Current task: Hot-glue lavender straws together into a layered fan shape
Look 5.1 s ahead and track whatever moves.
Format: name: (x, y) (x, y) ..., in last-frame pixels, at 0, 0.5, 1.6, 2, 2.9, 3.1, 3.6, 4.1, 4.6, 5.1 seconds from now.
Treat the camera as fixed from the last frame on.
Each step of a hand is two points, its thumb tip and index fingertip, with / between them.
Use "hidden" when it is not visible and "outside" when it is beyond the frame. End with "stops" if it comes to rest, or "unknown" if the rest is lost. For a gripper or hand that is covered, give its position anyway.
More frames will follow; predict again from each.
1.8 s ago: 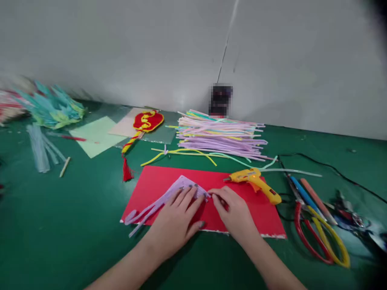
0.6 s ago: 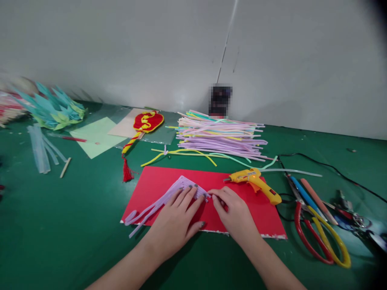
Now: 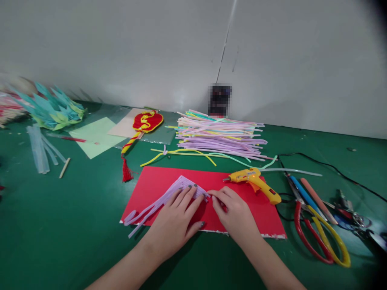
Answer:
left hand: (202, 222)/(205, 196) (202, 222)/(204, 195) (202, 222)/(205, 196) (201, 221)/(205, 197) (202, 222)/(203, 194) (202, 221)/(203, 194) (202, 220)/(203, 195) (202, 221)/(203, 195) (202, 215)/(204, 192) (203, 214)/(203, 194)
right hand: (216, 198)/(207, 193) (215, 198)/(207, 193) (217, 199)/(208, 193) (218, 202)/(208, 194) (217, 210)/(210, 196) stops

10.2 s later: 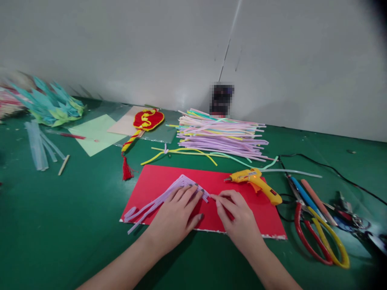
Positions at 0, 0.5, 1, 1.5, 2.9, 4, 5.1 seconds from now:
lavender straw fan piece: (180, 183) (181, 182) (181, 182) (181, 181) (194, 173) (209, 193) (197, 169)
left hand: (201, 213)/(204, 192) (198, 216)/(206, 193) (199, 218)/(205, 197) (198, 217)/(205, 197) (192, 174)/(192, 171) (208, 188)/(207, 190) (194, 174)/(193, 171)
right hand: (219, 203)/(210, 196) (216, 206)/(208, 198) (216, 206)/(208, 198) (218, 204)/(210, 197) (228, 181)/(220, 181) (223, 182)/(220, 187) (229, 182)/(225, 175)

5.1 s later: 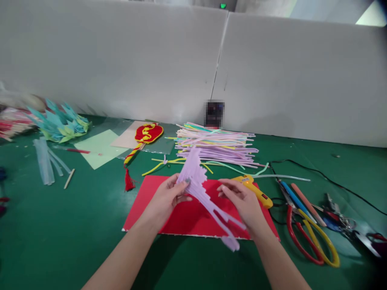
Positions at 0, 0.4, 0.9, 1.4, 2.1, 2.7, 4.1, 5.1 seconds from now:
lavender straw fan piece: (193, 177) (193, 189) (194, 198) (203, 197) (203, 194) (203, 193) (205, 193) (204, 199)
yellow hot glue gun: (249, 184) (249, 184) (249, 184) (249, 184) (249, 184) (249, 184) (245, 183) (252, 171)
left hand: (191, 182)/(190, 179) (191, 191)/(190, 184) (184, 214)/(183, 229) (197, 198)/(203, 198) (202, 209)/(207, 198) (200, 208)/(206, 195) (201, 205)/(203, 208) (199, 244)/(207, 195)
right hand: (222, 188)/(219, 182) (223, 184)/(216, 183) (225, 174)/(227, 182) (215, 204)/(211, 206) (215, 207)/(208, 200) (217, 203)/(210, 194) (249, 187)/(255, 188) (254, 178)/(256, 178)

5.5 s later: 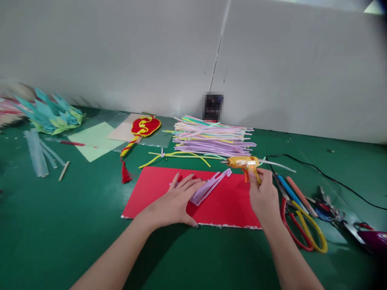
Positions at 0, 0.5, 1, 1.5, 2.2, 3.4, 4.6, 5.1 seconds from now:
lavender straw fan piece: (201, 192) (200, 181) stops
yellow hot glue gun: (248, 164) (249, 166) (231, 175) (226, 177) stops
left hand: (197, 227)/(208, 183) (199, 194)/(202, 192) (196, 192)/(200, 192) (196, 194)/(198, 191) stops
right hand: (250, 172)/(252, 172) (238, 178)/(251, 173) (232, 187)/(237, 178) (231, 188)/(233, 179) stops

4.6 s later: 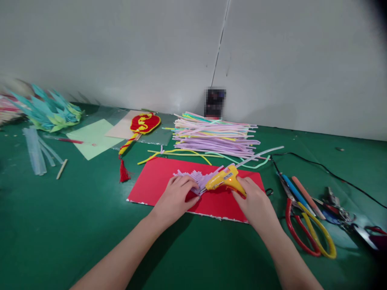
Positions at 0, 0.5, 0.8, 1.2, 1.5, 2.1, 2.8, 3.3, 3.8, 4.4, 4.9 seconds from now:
yellow hot glue gun: (227, 176) (228, 176) (228, 176) (227, 177) (227, 177) (229, 176) (234, 175) stops
right hand: (235, 187)/(233, 178) (236, 187)/(235, 177) (236, 187)/(234, 178) (236, 188)/(233, 178) (236, 188)/(233, 178) (238, 188)/(236, 178) (242, 187)/(240, 177) (244, 186)/(242, 176) (246, 185)/(244, 176) (244, 185)/(243, 176) (236, 187)/(244, 177)

